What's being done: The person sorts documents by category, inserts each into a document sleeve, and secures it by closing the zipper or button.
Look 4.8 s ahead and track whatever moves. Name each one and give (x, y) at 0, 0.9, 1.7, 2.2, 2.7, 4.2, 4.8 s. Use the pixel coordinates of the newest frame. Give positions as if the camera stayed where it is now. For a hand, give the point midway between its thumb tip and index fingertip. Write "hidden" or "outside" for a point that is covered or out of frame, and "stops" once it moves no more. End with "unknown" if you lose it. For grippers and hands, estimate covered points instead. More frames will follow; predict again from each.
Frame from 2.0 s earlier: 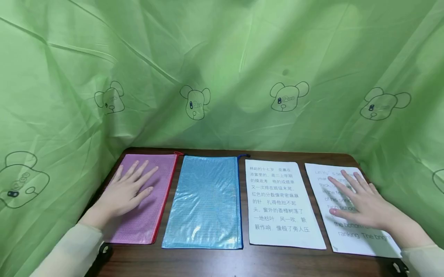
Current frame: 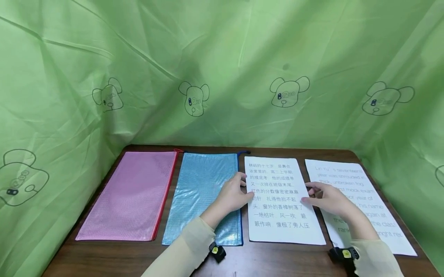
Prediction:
white papers with Chinese text: (280, 197) (277, 194) (273, 185) (273, 190) (279, 187) (282, 191) (282, 193)
left hand: (249, 186) (248, 183) (243, 174) (243, 180) (242, 181) (237, 193) (235, 187)
right hand: (304, 194) (303, 183) (297, 181) (296, 185) (303, 182) (307, 184) (307, 185)

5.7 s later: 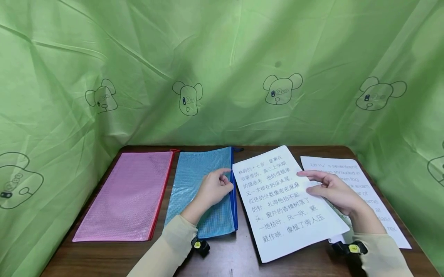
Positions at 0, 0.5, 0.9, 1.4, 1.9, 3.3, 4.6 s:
white papers with Chinese text: (280, 199) (275, 192) (270, 183) (265, 182) (262, 180) (264, 177) (260, 177)
right hand: (303, 184) (297, 179) (289, 167) (283, 164) (281, 164) (286, 160) (281, 163)

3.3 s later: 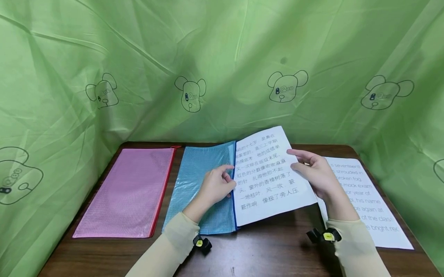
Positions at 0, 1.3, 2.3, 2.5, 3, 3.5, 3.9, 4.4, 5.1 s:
white papers with Chinese text: (267, 176) (263, 175) (235, 183) (232, 183) (232, 184) (225, 185) (218, 187) (214, 189) (215, 189)
blue zippered document sleeve: (203, 188) (204, 187) (206, 186) (207, 186) (207, 186) (207, 186) (211, 188) stops
right hand: (289, 159) (284, 162) (256, 173) (252, 175) (258, 173) (252, 176) (245, 180) (240, 182) (240, 181)

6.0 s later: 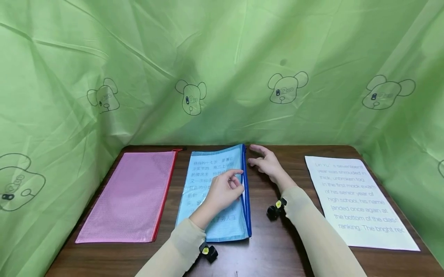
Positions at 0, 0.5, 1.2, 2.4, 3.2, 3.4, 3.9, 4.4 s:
white papers with Chinese text: (216, 192) (216, 192) (216, 192) (216, 194) (213, 200) stops
blue zippered document sleeve: (215, 192) (216, 192) (215, 192) (215, 194) (212, 200) stops
left hand: (241, 180) (241, 179) (242, 180) (234, 149) (234, 154) (232, 153) (233, 153) (230, 150)
right hand: (249, 153) (244, 152) (254, 150) (253, 154) (253, 154) (253, 154) (248, 156) (245, 162)

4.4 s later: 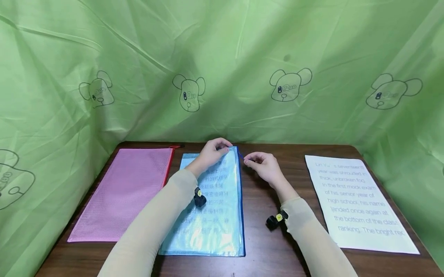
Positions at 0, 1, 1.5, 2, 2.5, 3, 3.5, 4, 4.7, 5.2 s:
white papers with Chinese text: (207, 199) (205, 193) (207, 191) (207, 191) (208, 190) (208, 189) (209, 192) (215, 190) (211, 192) (211, 192)
blue zippered document sleeve: (206, 199) (204, 193) (206, 191) (207, 191) (208, 190) (208, 189) (208, 192) (214, 190) (210, 192) (210, 192)
left hand: (229, 148) (219, 139) (215, 136) (210, 134) (204, 132) (206, 132) (224, 139) (237, 142) (214, 145) (246, 160)
right hand: (244, 161) (245, 194) (252, 206) (261, 213) (273, 225) (275, 222) (270, 205) (272, 203) (294, 193) (340, 187)

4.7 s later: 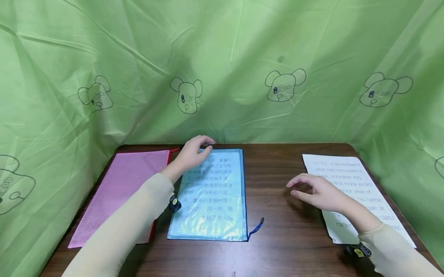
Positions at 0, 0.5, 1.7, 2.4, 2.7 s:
white papers with English text: (352, 198) (352, 198) (347, 198) (326, 194) hidden
left hand: (212, 146) (244, 160) (304, 188) (296, 188) unknown
right hand: (291, 191) (337, 184) (372, 194) (346, 193) unknown

